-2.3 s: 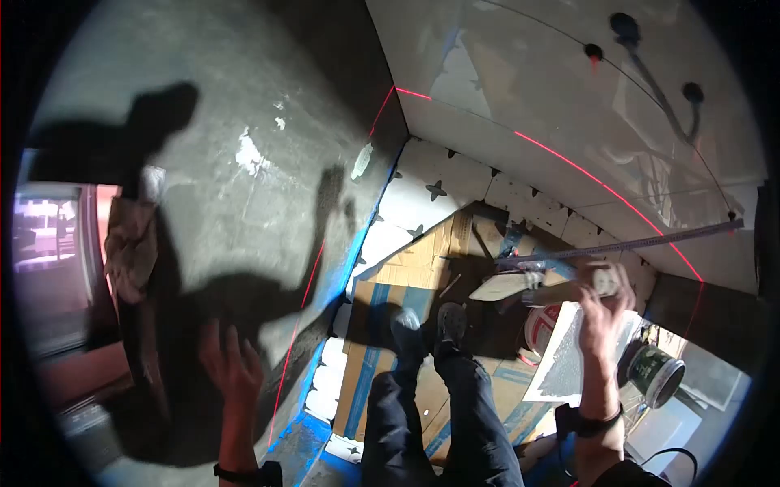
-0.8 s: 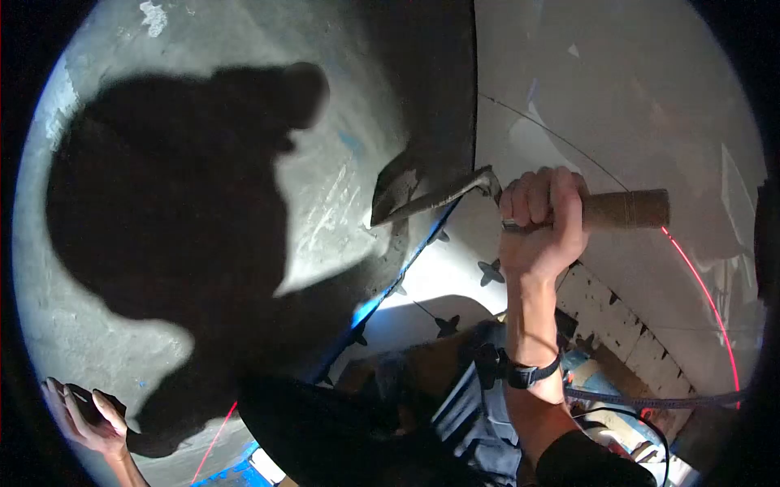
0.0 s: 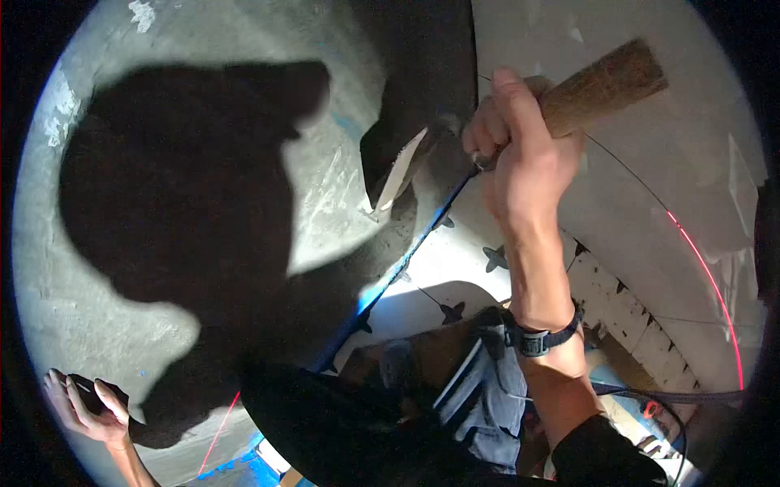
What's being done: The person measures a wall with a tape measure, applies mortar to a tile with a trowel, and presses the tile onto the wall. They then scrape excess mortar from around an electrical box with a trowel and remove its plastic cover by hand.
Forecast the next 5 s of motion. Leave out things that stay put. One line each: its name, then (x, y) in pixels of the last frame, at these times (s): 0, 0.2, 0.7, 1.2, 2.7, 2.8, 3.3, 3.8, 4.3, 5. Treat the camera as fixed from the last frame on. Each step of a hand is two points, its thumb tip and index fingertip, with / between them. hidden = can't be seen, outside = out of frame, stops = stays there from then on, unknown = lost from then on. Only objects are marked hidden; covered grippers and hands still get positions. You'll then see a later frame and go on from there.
steel trowel with wooden handle: (456, 131) (545, 81) (438, 140) (458, 142) (449, 161) (526, 106) (589, 98) (632, 91) (626, 102) (554, 112)
right hand: (523, 70)/(516, 111) (597, 73)/(590, 123) (545, 74)/(534, 113) (504, 98)/(508, 125) (519, 111)/(509, 158) (641, 87)/(630, 151) (692, 87)/(670, 156) unknown

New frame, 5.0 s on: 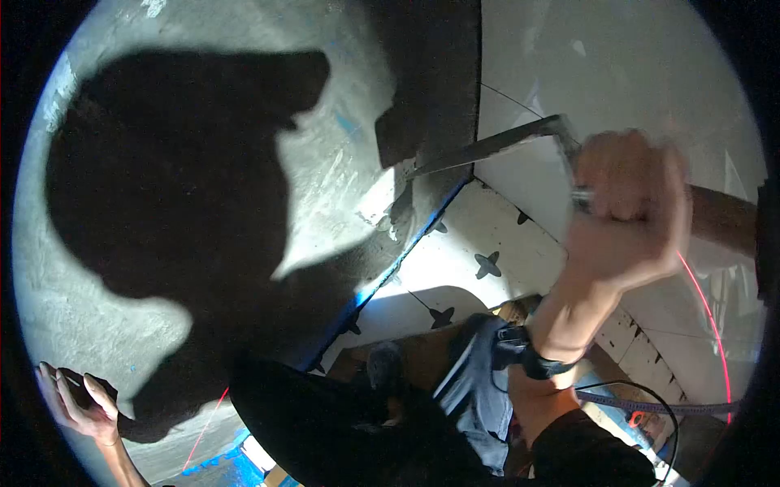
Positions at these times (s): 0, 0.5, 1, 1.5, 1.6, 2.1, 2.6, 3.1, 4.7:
steel trowel with wooden handle: (562, 130) (579, 133) (496, 126) (483, 168) (523, 157) (525, 163) (537, 164) (449, 194) (476, 309)
left hand: (70, 376)/(51, 368) (76, 380)/(56, 375) (75, 370)/(52, 365) (72, 381)/(52, 375) (71, 381)/(52, 374) (71, 378)/(49, 367) (71, 376)/(51, 372) (71, 375)/(51, 371) (401, 395)/(386, 354)
right hand: (639, 153)/(612, 184) (681, 172)/(662, 209) (570, 120)/(558, 153) (543, 150)/(536, 180) (584, 161)/(575, 190) (577, 159)/(569, 183) (592, 160)/(587, 190) (526, 167)/(521, 195) (426, 353)/(425, 344)

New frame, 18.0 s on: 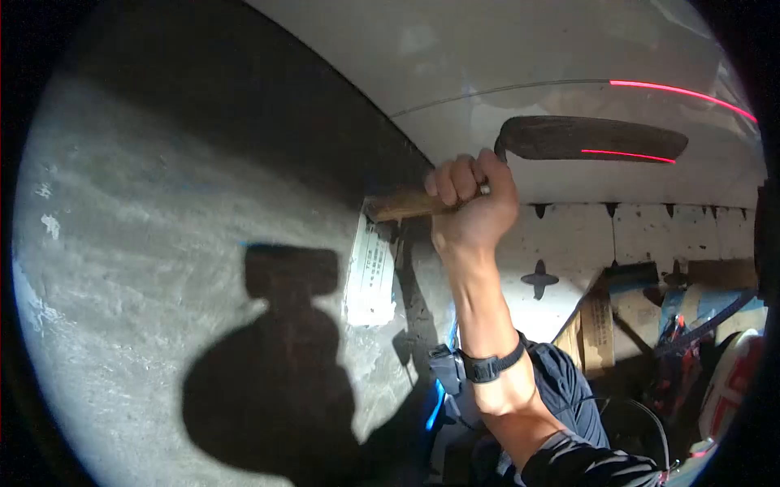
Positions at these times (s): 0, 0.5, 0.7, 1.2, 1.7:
steel trowel with wooden handle: hidden hidden hidden (576, 248) (623, 328)

